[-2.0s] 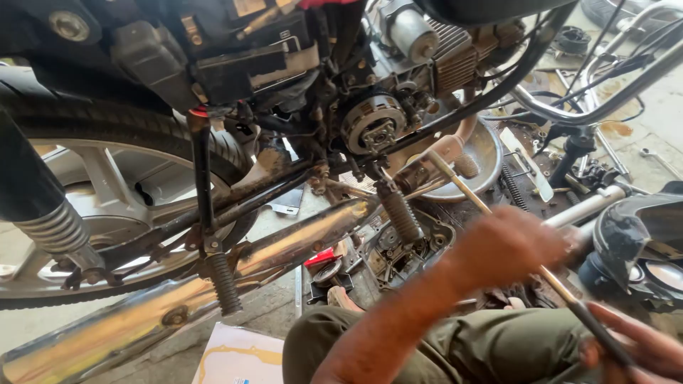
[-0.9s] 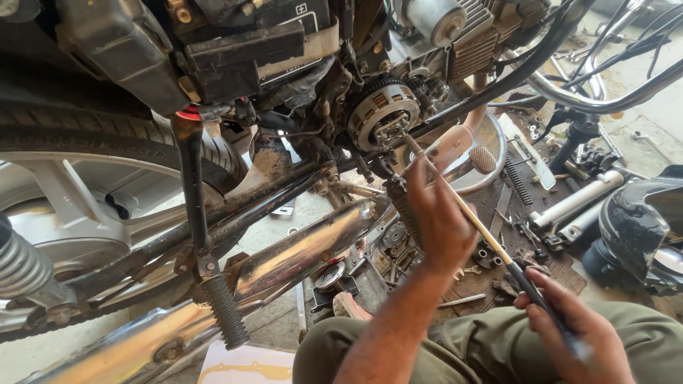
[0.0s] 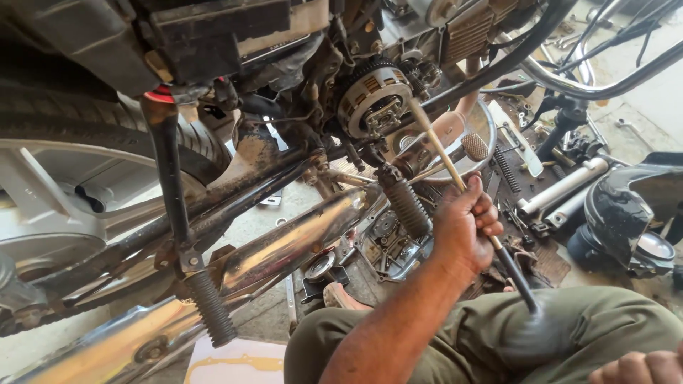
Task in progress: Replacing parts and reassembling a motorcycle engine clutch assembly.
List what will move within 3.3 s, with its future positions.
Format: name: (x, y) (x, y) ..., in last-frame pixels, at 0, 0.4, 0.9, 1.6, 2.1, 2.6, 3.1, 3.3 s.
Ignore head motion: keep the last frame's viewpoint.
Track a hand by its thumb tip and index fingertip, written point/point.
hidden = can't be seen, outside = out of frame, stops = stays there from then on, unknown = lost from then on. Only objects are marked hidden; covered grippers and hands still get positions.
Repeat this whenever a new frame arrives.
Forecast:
left hand: (472, 177)/(475, 182) (474, 185)/(487, 188) (453, 182)/(465, 183) (465, 190)/(479, 194) (452, 176)/(464, 178) (452, 175)/(460, 177) (455, 175)/(459, 178) (457, 174)/(460, 176)
right hand: (653, 328)/(639, 302) (582, 356)/(591, 326) (563, 328)/(567, 309) (582, 329)/(596, 305) (662, 341)/(625, 372) (583, 346)/(618, 341) (570, 327)/(614, 309) unknown

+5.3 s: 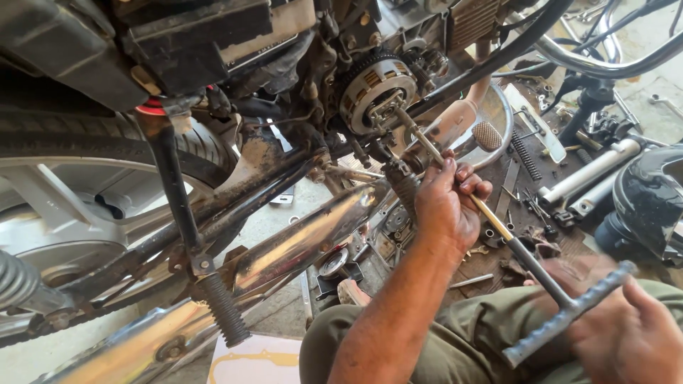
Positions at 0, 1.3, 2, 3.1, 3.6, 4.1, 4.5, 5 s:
long T-handle socket wrench: (491, 218) (461, 234) (466, 221) (466, 230) (477, 227) (469, 228) stops
left hand: (449, 159)/(451, 155) (408, 157)/(414, 143) (416, 155)/(424, 155) (408, 156)/(419, 152) (452, 179)/(458, 183) (426, 167)/(435, 168) (417, 164)/(426, 162) (418, 160)/(426, 159)

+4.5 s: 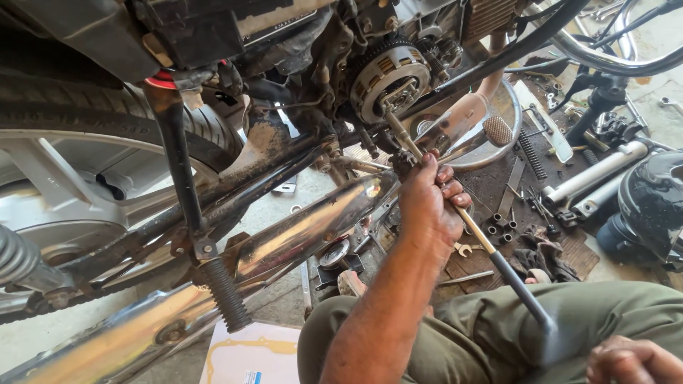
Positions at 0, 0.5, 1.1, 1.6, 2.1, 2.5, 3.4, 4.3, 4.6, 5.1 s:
long T-handle socket wrench: (473, 225) (475, 222) (475, 221) (476, 224) (473, 227) (468, 228) (470, 228) (468, 224) (468, 223) (517, 225)
left hand: (426, 157)/(436, 156) (427, 154)/(436, 153) (422, 152)/(431, 147) (425, 149)/(434, 143) (420, 149)/(432, 143) (424, 148)/(432, 142) (417, 148)/(424, 143) (415, 145)/(419, 141) (414, 142)/(419, 139) (458, 143)/(459, 119)
right hand: (630, 345)/(609, 361) (555, 330)/(587, 312) (590, 330)/(581, 306) (610, 308)/(590, 292) (560, 296)/(508, 305) (571, 291)/(521, 291) (509, 312)/(494, 285) (566, 278)/(496, 269) (569, 286)/(501, 274) (565, 314)/(572, 274)

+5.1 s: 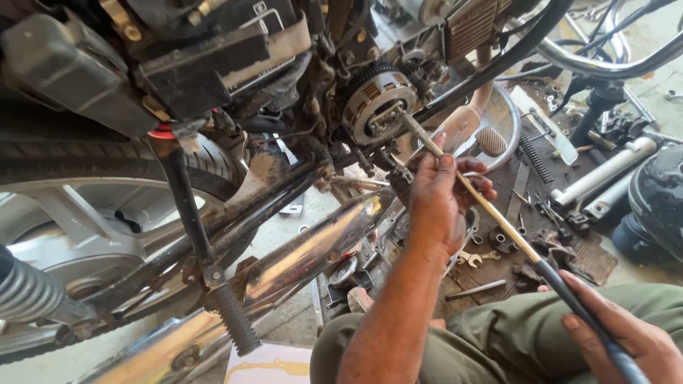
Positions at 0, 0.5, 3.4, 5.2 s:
left hand: (447, 156)/(447, 133) (443, 157)/(446, 132) (472, 178)/(481, 181) (470, 174)/(482, 170)
right hand: (568, 319)/(571, 278) (553, 311)/(560, 268) outside/(677, 305) (572, 338)/(627, 280)

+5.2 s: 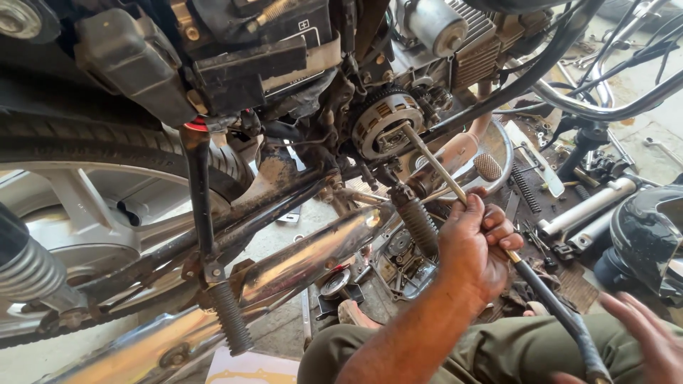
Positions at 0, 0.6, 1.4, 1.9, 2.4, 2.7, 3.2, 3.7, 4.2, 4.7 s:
long T-handle socket wrench: (506, 246) (496, 245) (495, 248) (499, 246) (502, 245) (499, 244) (497, 244) (498, 244) (496, 242) (486, 259)
left hand: (470, 194)/(482, 192) (464, 192)/(473, 190) (460, 189)/(469, 187) (462, 189)/(469, 185) (461, 186)/(467, 184) (460, 183)/(465, 183) (459, 182)/(463, 183) (456, 184)/(461, 184) (455, 183)/(458, 179) (438, 188)/(441, 172)
right hand: (560, 361)/(612, 306) (558, 337)/(591, 275) (617, 317)/(572, 286) (574, 289)/(541, 275) (617, 297)/(541, 274) (640, 303)/(553, 293) (587, 308)/(569, 268) (515, 337)/(555, 264) (596, 307)/(533, 279) (534, 337)/(539, 298)

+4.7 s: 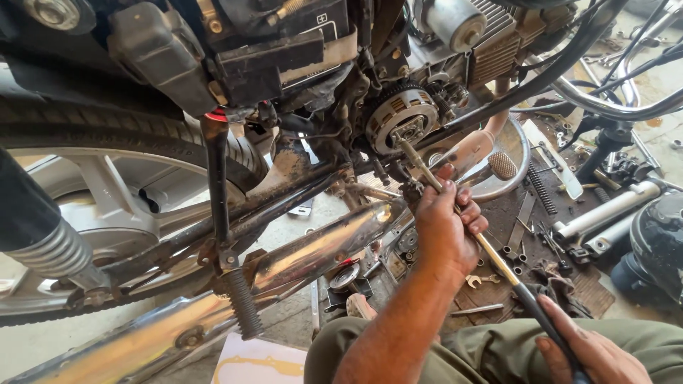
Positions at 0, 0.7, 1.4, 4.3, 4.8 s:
left hand: (450, 184)/(454, 168) (459, 190)/(470, 183) (438, 178)/(445, 177) (447, 178)/(453, 177) (437, 178)/(444, 173)
right hand: (543, 339)/(550, 300) (530, 354)/(539, 319) (591, 375)/(607, 340) unknown

